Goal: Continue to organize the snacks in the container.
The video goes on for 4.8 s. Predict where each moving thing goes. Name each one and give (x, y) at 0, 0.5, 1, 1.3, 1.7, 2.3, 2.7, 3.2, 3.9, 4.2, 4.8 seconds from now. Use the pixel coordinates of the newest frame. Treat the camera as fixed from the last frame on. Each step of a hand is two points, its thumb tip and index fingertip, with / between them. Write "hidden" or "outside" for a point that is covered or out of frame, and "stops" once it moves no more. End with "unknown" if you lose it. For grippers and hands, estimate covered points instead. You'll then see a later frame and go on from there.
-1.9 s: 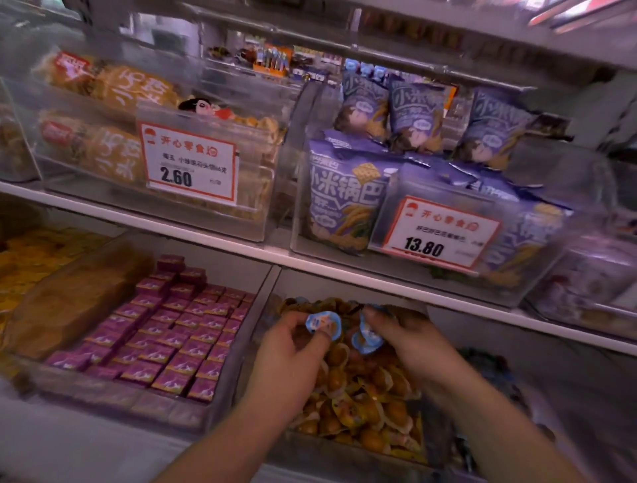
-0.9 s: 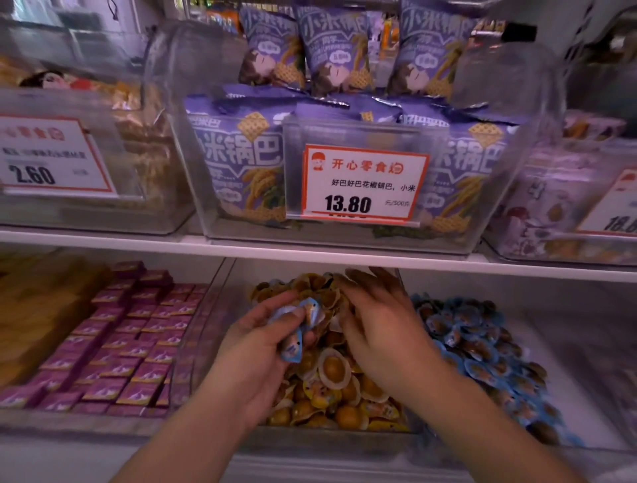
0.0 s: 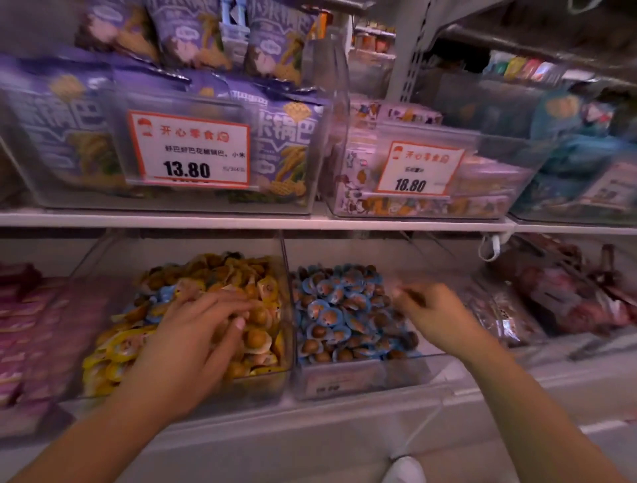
small bunch of blue snack cups: (165, 295) (165, 295) (165, 295) (165, 295) (170, 286) (177, 272) (196, 299) (233, 305) (263, 285) (282, 281) hidden
left hand: (241, 319)/(255, 307) (13, 372)/(29, 334) (68, 327)/(70, 296) (61, 331)/(63, 300) (42, 331)/(51, 301) (22, 314)/(46, 292) (198, 305)/(180, 266) (152, 306)/(165, 282) (255, 286)/(258, 245) (264, 290)/(267, 253) (127, 287)/(144, 272)
right hand: (393, 293)/(400, 312) (171, 342)/(159, 319) (161, 343)/(130, 328) (185, 315)/(183, 325) (129, 324)/(142, 296) (161, 282)/(148, 267) (191, 283)/(187, 275) (230, 297)/(209, 279) (242, 286)/(238, 282) (273, 272)/(271, 273) (362, 247)/(350, 242)

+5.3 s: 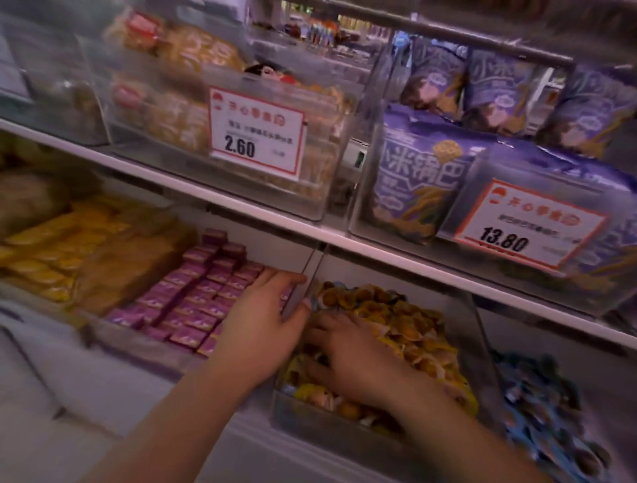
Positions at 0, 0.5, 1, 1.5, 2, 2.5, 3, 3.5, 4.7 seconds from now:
small bunch of blue snack cups: hidden (319, 339) (350, 324) (390, 304) (428, 377) (439, 374) (532, 372) hidden hidden
blue snack cup: hidden hidden hidden hidden (371, 331) (403, 331) (481, 386) (420, 349) hidden
left hand: (307, 302)/(306, 282) (307, 298)/(308, 281) (308, 298)/(308, 280) (374, 311)/(377, 284) (394, 340)/(396, 315) (444, 344)/(437, 314) (517, 403)/(488, 316) (446, 352)/(426, 335) (307, 302)/(303, 276)
right hand: (302, 360)/(296, 338) (325, 333)/(324, 305) (296, 342)/(306, 320) (379, 276)/(380, 285) (417, 345)/(408, 327) (444, 329)/(420, 324) (506, 345)/(508, 337) (539, 331)/(523, 328) (317, 301)/(322, 301)

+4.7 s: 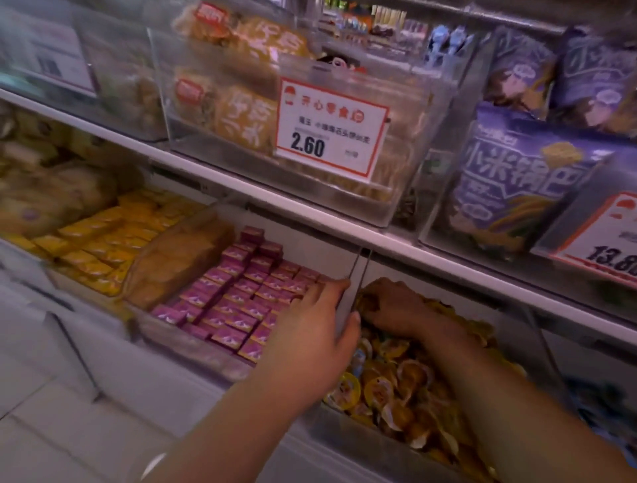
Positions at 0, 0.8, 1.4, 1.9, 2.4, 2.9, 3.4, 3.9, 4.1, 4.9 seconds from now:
small bunch of blue snack cups: hidden (367, 304) hidden hidden (472, 351) (595, 392) hidden hidden hidden hidden
left hand: (358, 312)/(351, 282) (358, 311)/(354, 276) (361, 313)/(356, 276) (359, 311)/(357, 274) (488, 379)/(482, 327) (557, 392)/(547, 331) (535, 399)/(544, 388) (351, 320)/(351, 296) (350, 318)/(344, 293) (355, 314)/(347, 282)
right hand: (357, 307)/(360, 307) (363, 323)/(358, 285) (353, 327)/(351, 299) (382, 303)/(375, 296) (462, 355)/(448, 354) (583, 356)/(570, 361) outside (373, 375)/(368, 349) (345, 322)/(354, 304) (353, 316)/(361, 310)

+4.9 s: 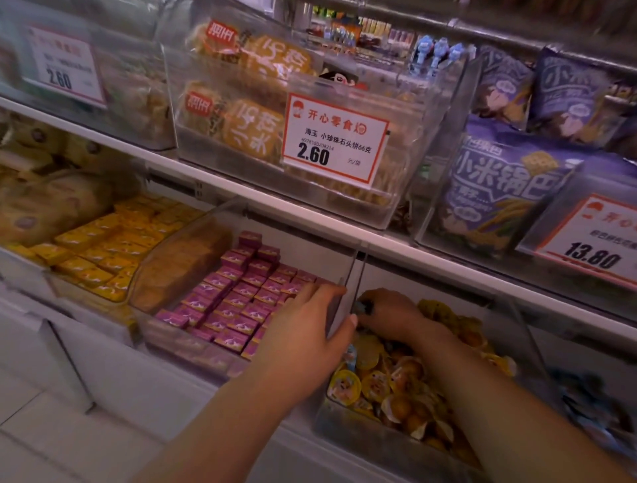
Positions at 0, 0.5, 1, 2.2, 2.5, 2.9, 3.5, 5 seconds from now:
small bunch of blue snack cups: (364, 308) (393, 282) (508, 372) hidden hidden hidden hidden hidden
left hand: (356, 313)/(348, 283) (355, 296)/(362, 278) (528, 406)/(510, 329) (479, 342)/(484, 340) (356, 333)/(355, 305) (353, 343)/(352, 309) (352, 339)/(352, 304) (354, 340)/(355, 302)
right hand: (351, 317)/(358, 311) (381, 291)/(380, 277) (510, 347)/(469, 340) (600, 352)/(589, 358) (400, 379)/(383, 352) (370, 382)/(359, 360) (351, 379)/(331, 355) (351, 317)/(352, 302)

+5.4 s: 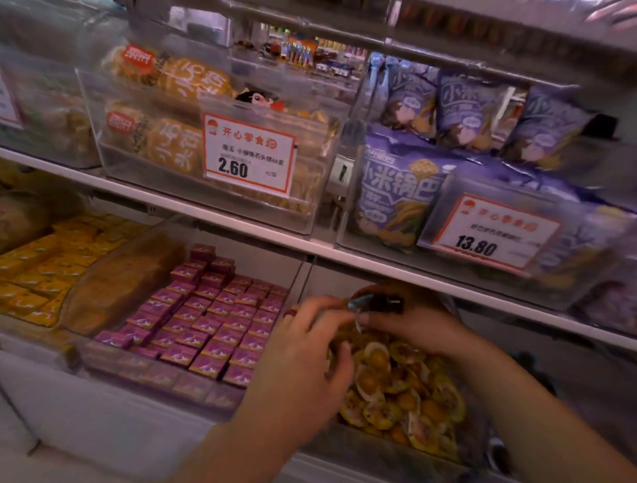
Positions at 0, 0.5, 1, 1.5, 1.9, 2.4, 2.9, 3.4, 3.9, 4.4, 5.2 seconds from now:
small bunch of blue snack cups: (373, 305) (403, 354) (431, 380) (440, 403) (529, 350) hidden hidden hidden hidden hidden hidden
left hand: (347, 347)/(356, 314) (366, 384)/(377, 352) (364, 362)/(374, 352) (418, 348)/(441, 342) (436, 374)/(434, 349) (434, 374)/(435, 369) (294, 330)/(296, 302) (298, 339)/(296, 300) (298, 339)/(298, 299) (344, 381)/(363, 372) (329, 393)/(332, 387)
right hand: (357, 319)/(352, 300) (404, 359)/(387, 328) (420, 337)/(405, 341) (421, 320)/(397, 335) (512, 337)/(500, 335) (567, 371)/(555, 384) (348, 387)/(338, 351) (344, 338)/(331, 309) (326, 412)/(303, 361) (374, 374)/(349, 356) (382, 353)/(373, 341)

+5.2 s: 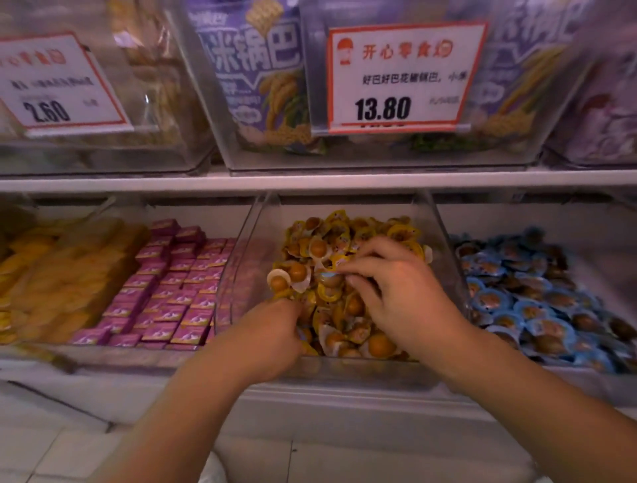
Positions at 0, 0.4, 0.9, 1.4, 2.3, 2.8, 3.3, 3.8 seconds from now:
blue snack cup: hidden hidden (364, 288) (489, 253) hidden hidden hidden hidden
blue snack cup: hidden hidden hidden hidden hidden (243, 264) (224, 276) (227, 277)
left hand: (305, 329)/(312, 321) (309, 316)/(322, 310) (350, 278)/(352, 235) (337, 309)/(324, 286) (318, 346)/(315, 330) (252, 258)/(254, 237) (236, 261)/(239, 246) (235, 265)/(245, 249)
right hand: (346, 276)/(335, 267) (354, 304)/(343, 301) (348, 251)/(327, 261) (453, 243)/(447, 248) (335, 340)/(318, 348) (322, 304)/(305, 313) (268, 338)/(276, 331) (261, 335)/(267, 347)

